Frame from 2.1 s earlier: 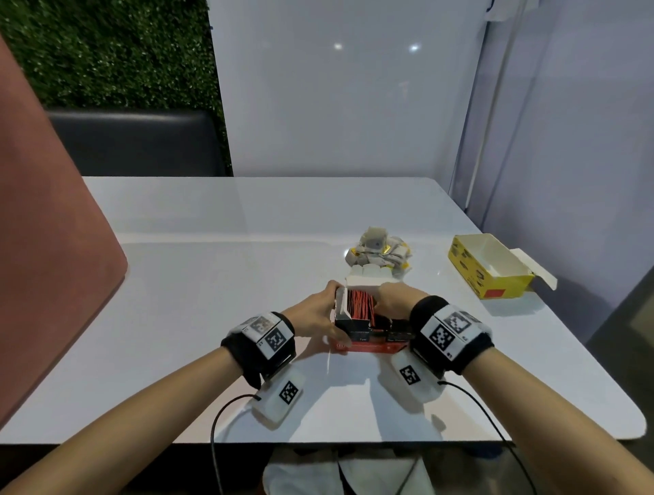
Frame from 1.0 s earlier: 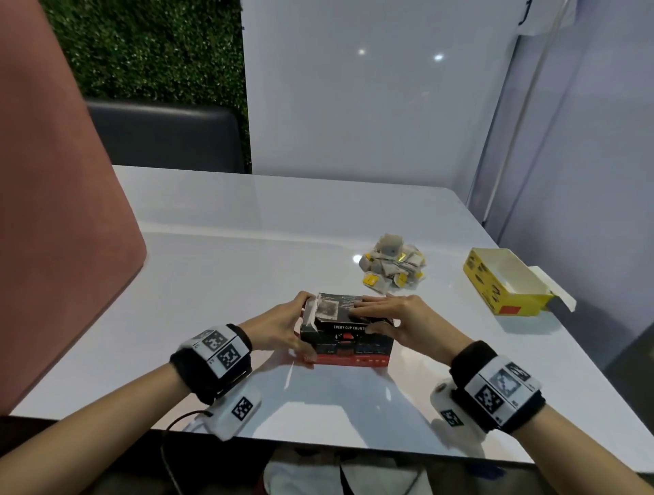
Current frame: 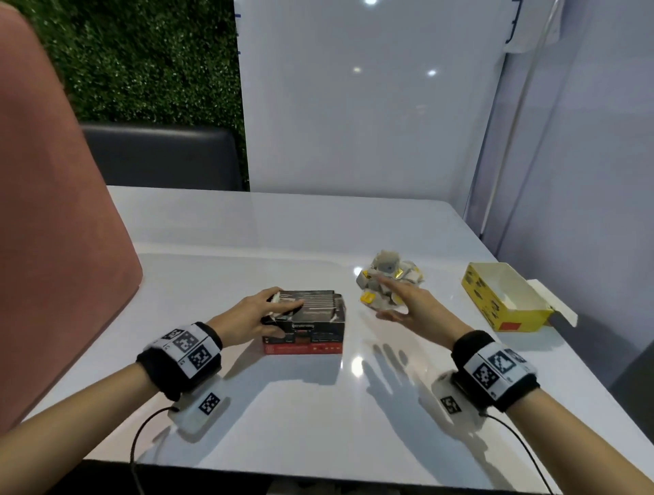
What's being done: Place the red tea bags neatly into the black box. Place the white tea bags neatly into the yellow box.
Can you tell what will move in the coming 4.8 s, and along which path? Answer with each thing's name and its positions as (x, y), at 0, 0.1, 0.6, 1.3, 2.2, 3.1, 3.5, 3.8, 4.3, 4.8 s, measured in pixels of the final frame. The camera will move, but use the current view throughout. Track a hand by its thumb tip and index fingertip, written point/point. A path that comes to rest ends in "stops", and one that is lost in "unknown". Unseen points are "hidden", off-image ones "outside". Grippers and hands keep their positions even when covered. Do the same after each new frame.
black and red tea box: (305, 322) (292, 305) (300, 257) stops
yellow tea box: (508, 297) (508, 297) (508, 297) (508, 297) (428, 319) (382, 335) (392, 336) stops
pile of white tea bags: (389, 279) (382, 277) (381, 274) (318, 344) (295, 354) (260, 362) stops
stack of white tea bags: hidden hidden hidden hidden hidden hidden hidden (256, 311) (225, 303) (252, 323)
left hand: (284, 330)/(304, 295) (273, 313)/(290, 279) (283, 264)/(294, 239) (318, 363)/(319, 276) (286, 386)/(311, 336) (259, 349)/(261, 299) (260, 342)/(266, 320) (251, 302)/(254, 303) (225, 284)/(233, 290) (260, 317)/(267, 318)
right hand: (375, 314)/(372, 273) (379, 296)/(391, 247) (377, 299)/(372, 267) (309, 371)/(308, 313) (442, 344)/(440, 341) (350, 345)/(341, 319) (282, 332)/(277, 314) (288, 326)/(276, 311) (297, 320)/(295, 315) (270, 319)/(269, 317)

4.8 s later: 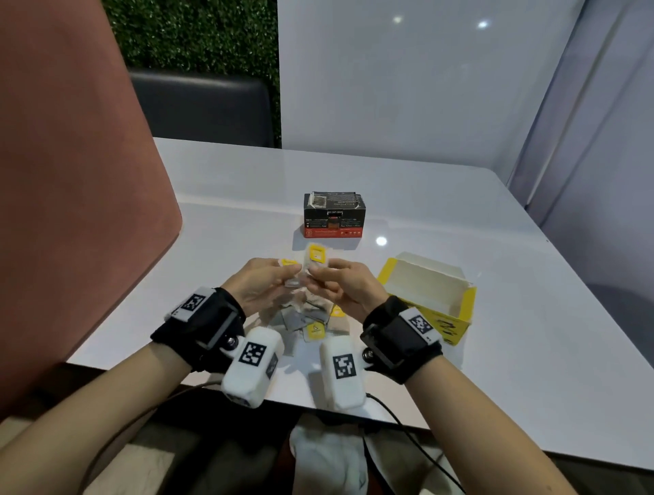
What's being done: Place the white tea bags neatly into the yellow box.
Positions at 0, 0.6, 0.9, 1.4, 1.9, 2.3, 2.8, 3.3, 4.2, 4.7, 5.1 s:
stack of white tea bags: (291, 270) (246, 273) (224, 297) (212, 309) (212, 316) (224, 325) (235, 324) (265, 324) (266, 322) (248, 326) (261, 325)
left hand: (299, 265)/(306, 268) (250, 271)/(264, 271) (225, 289)/(237, 288) (213, 305)/(225, 301) (217, 313)/(226, 310) (226, 323)/(239, 319) (234, 335)/(250, 315) (247, 287)/(287, 297) (272, 313)/(286, 304) (254, 315)/(260, 314) (264, 309)/(275, 306)
right hand: (309, 268)/(308, 266) (257, 274)/(277, 258) (252, 342)/(246, 315) (258, 314)/(257, 299) (278, 333)/(269, 333) (279, 316)/(272, 316) (281, 348)/(277, 329) (271, 310)/(284, 293) (301, 293)/(300, 295) (307, 325)/(318, 281) (321, 283)/(329, 281)

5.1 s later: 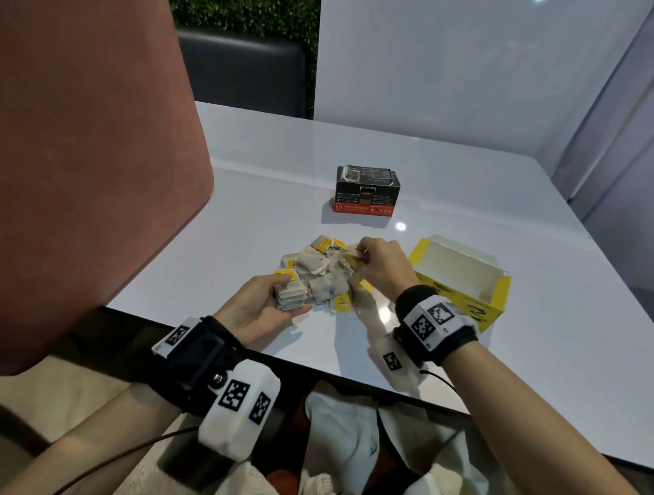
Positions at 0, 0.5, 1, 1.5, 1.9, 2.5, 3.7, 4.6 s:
yellow tea box: (462, 281) (462, 281) (462, 281) (462, 281) (462, 281) (466, 284) (464, 284) (481, 283)
pile of white tea bags: (323, 269) (323, 269) (323, 269) (323, 269) (323, 269) (323, 269) (323, 269) (349, 271)
stack of white tea bags: (291, 291) (322, 295) (326, 292) (340, 290) (397, 249) (459, 263) (428, 265) (438, 267)
left hand: (295, 276)/(307, 274) (312, 258)/(342, 265) (327, 270)/(347, 268) (343, 271)/(360, 272) (394, 250)/(363, 182) (427, 268)/(431, 236) (406, 259)/(419, 265) (337, 296)/(330, 244)
right hand: (352, 257)/(359, 256) (339, 276)/(329, 271) (327, 282)/(328, 264) (337, 279)/(334, 240) (390, 270)/(372, 238) (461, 255)/(445, 255) (434, 274)/(430, 272) (356, 269)/(356, 249)

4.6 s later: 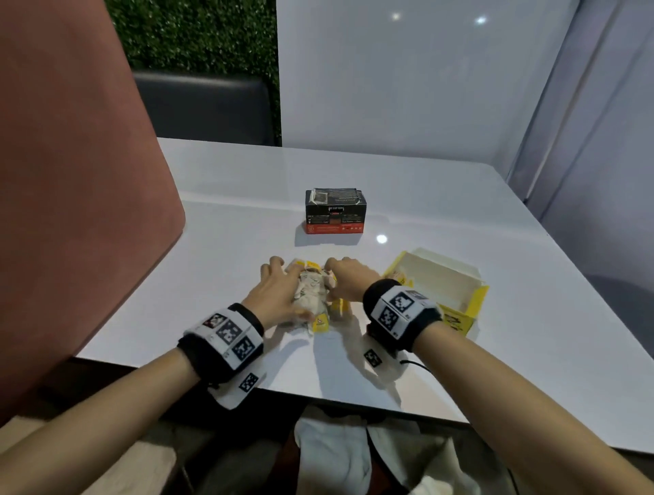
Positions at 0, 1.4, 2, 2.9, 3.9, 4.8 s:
pile of white tea bags: (312, 294) (304, 278) stops
stack of white tea bags: hidden (307, 293) (320, 294) (333, 324) (327, 304) (330, 313)
left hand: (313, 317)/(302, 267) (313, 294)/(321, 275) (320, 287)/(328, 288) (336, 289)/(352, 293) (307, 272)/(355, 278) (332, 298)/(355, 297)
right hand: (330, 288)/(329, 269) (350, 283)/(355, 269) (339, 285)/(356, 286) (345, 278)/(347, 271) (329, 293)/(337, 277) (344, 304)/(355, 292)

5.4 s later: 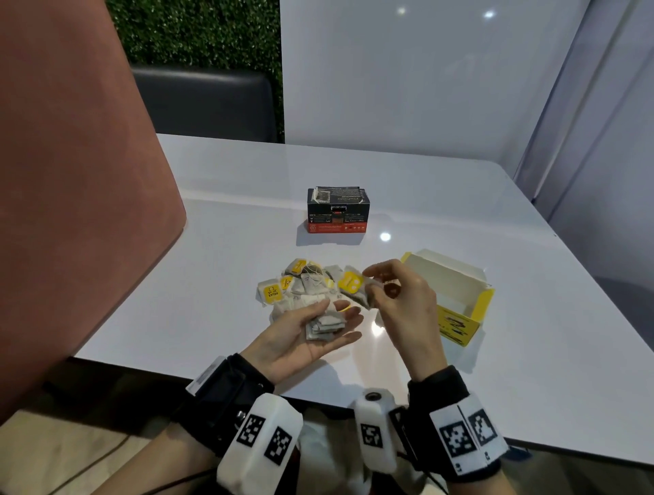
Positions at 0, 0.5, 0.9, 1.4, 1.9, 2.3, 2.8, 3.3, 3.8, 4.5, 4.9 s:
yellow tea box: (452, 295) (452, 295) (452, 295) (452, 295) (452, 295) (452, 295) (445, 296) (443, 300) stops
stack of white tea bags: (325, 322) (325, 309) (320, 309) (347, 298) (422, 256) (422, 287) (417, 285) (416, 287) (418, 289) stops
left hand: (331, 299)/(352, 298) (326, 280)/(351, 281) (328, 294)/(346, 288) (365, 335)/(374, 314) (385, 278)/(365, 224) (399, 280)/(382, 253) (396, 286)/(388, 285) (399, 281)/(386, 292) (283, 260)/(290, 259) (293, 327)/(279, 296) (272, 292)/(264, 297)
right hand: (372, 280)/(365, 272) (338, 293)/(340, 282) (344, 296)/(343, 277) (352, 316)/(326, 276) (429, 258)/(416, 248) (432, 296)/(412, 294) (438, 294)/(418, 275) (431, 295)/(408, 276) (413, 259)/(399, 232) (315, 324)/(325, 317) (321, 317)/(303, 306)

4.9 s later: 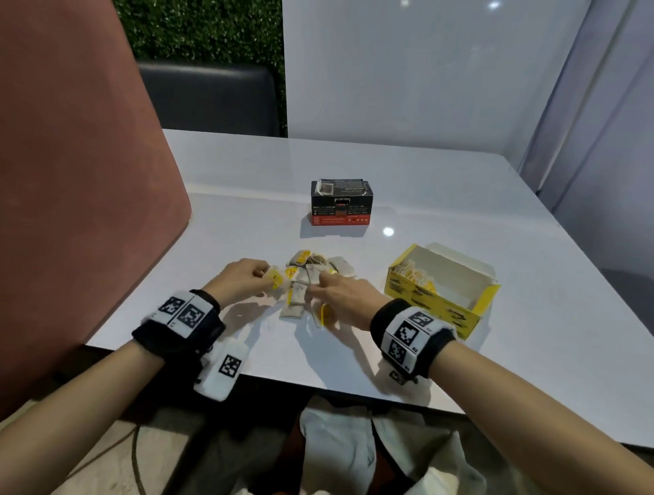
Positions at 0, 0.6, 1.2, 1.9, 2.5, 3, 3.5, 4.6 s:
stack of white tea bags: (274, 278) (270, 276) (287, 278) (287, 282) (312, 295) (317, 290) (313, 293) (283, 293)
white tea bag with yellow tag: (325, 312) (343, 286) (351, 279) (348, 298) (319, 275) (323, 278) (321, 269) hidden
left hand: (277, 282)/(269, 287) (273, 261)/(281, 271) (294, 279)/(299, 278) (286, 291)/(290, 289) (319, 310)/(332, 295) (309, 297)/(322, 290) (312, 302)/(306, 289) (296, 288)/(308, 295)
right hand: (325, 306)/(307, 296) (347, 282)/(351, 283) (359, 280)/(351, 277) (349, 304)/(356, 293) (311, 289)/(328, 271) (319, 283)/(329, 272) (323, 273)/(333, 263) (293, 305)/(297, 292)

